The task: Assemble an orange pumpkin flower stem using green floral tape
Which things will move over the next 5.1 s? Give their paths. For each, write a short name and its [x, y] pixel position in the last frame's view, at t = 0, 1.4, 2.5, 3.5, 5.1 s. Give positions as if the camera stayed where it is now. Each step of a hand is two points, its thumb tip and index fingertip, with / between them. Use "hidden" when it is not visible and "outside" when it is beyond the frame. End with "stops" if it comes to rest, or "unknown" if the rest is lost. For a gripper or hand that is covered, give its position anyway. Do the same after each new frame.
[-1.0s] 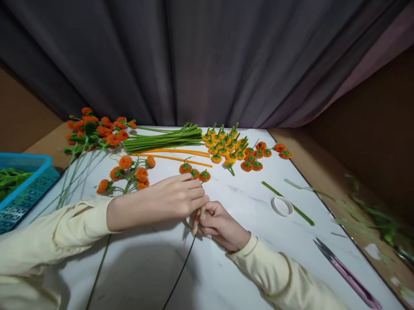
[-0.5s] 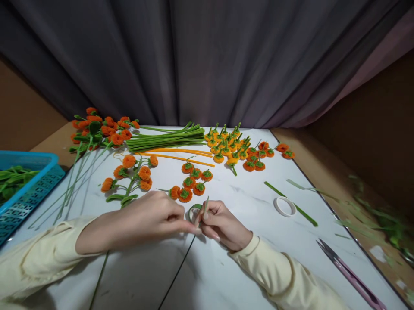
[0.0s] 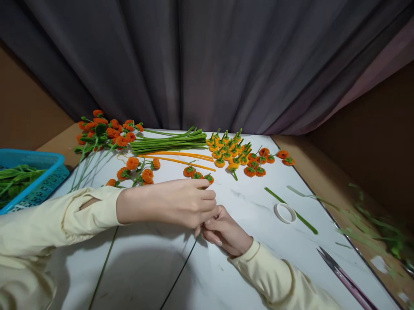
long dark green stem wire: [183, 265] [189, 269] [190, 271] [184, 272] [197, 279]
left hand: [209, 211]/[204, 213] [209, 217]/[202, 226] [206, 209]/[201, 219] [215, 226]/[214, 223] [228, 241]/[233, 257]
right hand: [203, 219]/[197, 231] [204, 230]/[202, 238] [202, 221]/[198, 231] [198, 230]/[205, 243] unknown

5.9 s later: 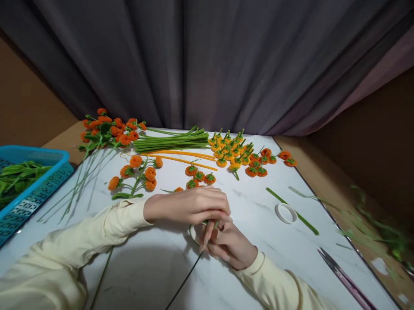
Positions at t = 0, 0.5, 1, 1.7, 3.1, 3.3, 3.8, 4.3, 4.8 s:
long dark green stem wire: [191, 271] [193, 272] [196, 273] [189, 273] [184, 274] [186, 275] [183, 273] [183, 275] [188, 278]
green floral tape roll: [197, 233] [198, 232] [196, 237] [203, 229] [212, 235] [212, 234] [218, 238] [219, 237] [220, 250]
left hand: [227, 216]/[223, 224] [221, 222]/[219, 224] [231, 227]/[215, 224] [220, 205]/[196, 212] [217, 222]/[203, 233] [224, 239]/[204, 237] [222, 219]/[213, 233] [226, 215]/[215, 228] [229, 227]/[221, 235]
right hand: [207, 235]/[206, 244] [211, 233]/[207, 244] [213, 237]/[209, 247] [213, 231]/[205, 240] [205, 246]/[202, 235] [205, 250]/[198, 235] [211, 251]/[210, 196] [223, 242]/[214, 203] [222, 213]/[238, 235]

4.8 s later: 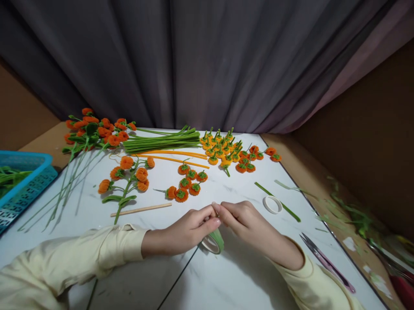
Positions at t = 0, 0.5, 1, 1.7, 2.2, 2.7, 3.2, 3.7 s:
long dark green stem wire: [184, 270] [186, 271] [192, 273] [197, 273] [198, 272] [199, 271] [189, 271] [193, 272]
green floral tape roll: [213, 241] [213, 243] [215, 247] [217, 250] [216, 249] stops
left hand: [221, 219]/[213, 228] [223, 225]/[206, 233] [215, 235]/[203, 239] [215, 241]/[211, 243] [215, 243]/[216, 245] [215, 242]/[212, 244] [217, 230]/[202, 238] [216, 234]/[210, 241]
right hand: [214, 206]/[230, 226] [217, 201]/[236, 222] [217, 213]/[228, 234] [228, 236]/[223, 237] [226, 235]/[217, 237] [225, 230]/[215, 234] [220, 211]/[229, 227] [227, 225]/[220, 233]

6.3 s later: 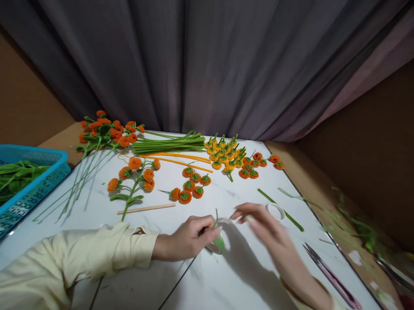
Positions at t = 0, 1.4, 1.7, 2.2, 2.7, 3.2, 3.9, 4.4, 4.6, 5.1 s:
long dark green stem wire: [186, 270] [213, 243] [220, 243] [222, 235] [243, 245] stops
green floral tape roll: [216, 244] [256, 185] [266, 176] [259, 173] stops
short green pipe cleaner: [281, 209] [281, 209] [281, 209] [270, 201] [280, 192] [207, 209] [192, 216] [189, 219] [191, 217] [188, 220]
left hand: [219, 229]/[202, 235] [257, 172]/[254, 175] [260, 166]/[257, 169] [261, 170]/[255, 166] [269, 189]/[263, 186] [208, 235]/[207, 247] [187, 231]/[187, 235] [181, 231]/[182, 237] [180, 232]/[183, 234] [179, 234]/[181, 234]
right hand: [247, 218]/[238, 210] [258, 195]/[265, 183] [254, 199]/[264, 182] [301, 216]/[290, 207] [314, 214]/[296, 205] [222, 213]/[218, 221] [199, 233]/[196, 228] [197, 234]/[191, 228] [199, 232]/[192, 226] [192, 238]/[189, 237]

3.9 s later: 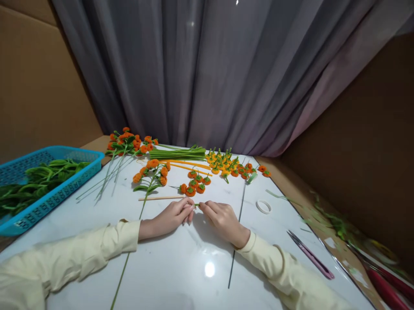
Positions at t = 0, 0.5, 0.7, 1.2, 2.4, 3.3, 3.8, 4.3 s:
short green pipe cleaner: [197, 205] [194, 208] [196, 207] [193, 208] [193, 213] [195, 215] [197, 219] [198, 219]
left hand: [195, 206]/[194, 212] [190, 207]/[191, 213] [190, 209]/[191, 212] [189, 210]/[190, 212] [190, 215]/[194, 213] [190, 216]/[194, 216] [190, 222]/[193, 227] [190, 222]/[192, 227]
right hand: [204, 210]/[201, 209] [202, 212]/[197, 209] [203, 211]/[198, 208] [198, 213]/[195, 217] [197, 214]/[194, 223] [200, 217]/[195, 224] [201, 214]/[198, 224] [200, 215]/[198, 221]

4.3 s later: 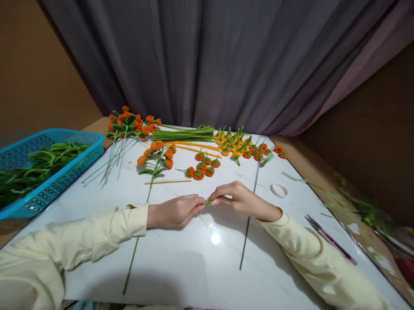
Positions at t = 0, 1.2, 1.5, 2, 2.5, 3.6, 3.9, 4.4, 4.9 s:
left hand: [200, 207]/[203, 212] [200, 203]/[207, 195] [201, 204]/[207, 203] [203, 212]/[205, 216] [202, 205]/[205, 206] [201, 205]/[209, 197] [200, 205]/[210, 200] [202, 212]/[207, 216] [200, 207]/[203, 214]
right hand: [211, 201]/[209, 206] [212, 204]/[210, 209] [222, 208]/[214, 213] [226, 207]/[209, 211] [208, 199]/[209, 204] [209, 202]/[211, 213] [214, 205]/[211, 214] [227, 208]/[212, 212] [212, 201]/[211, 211]

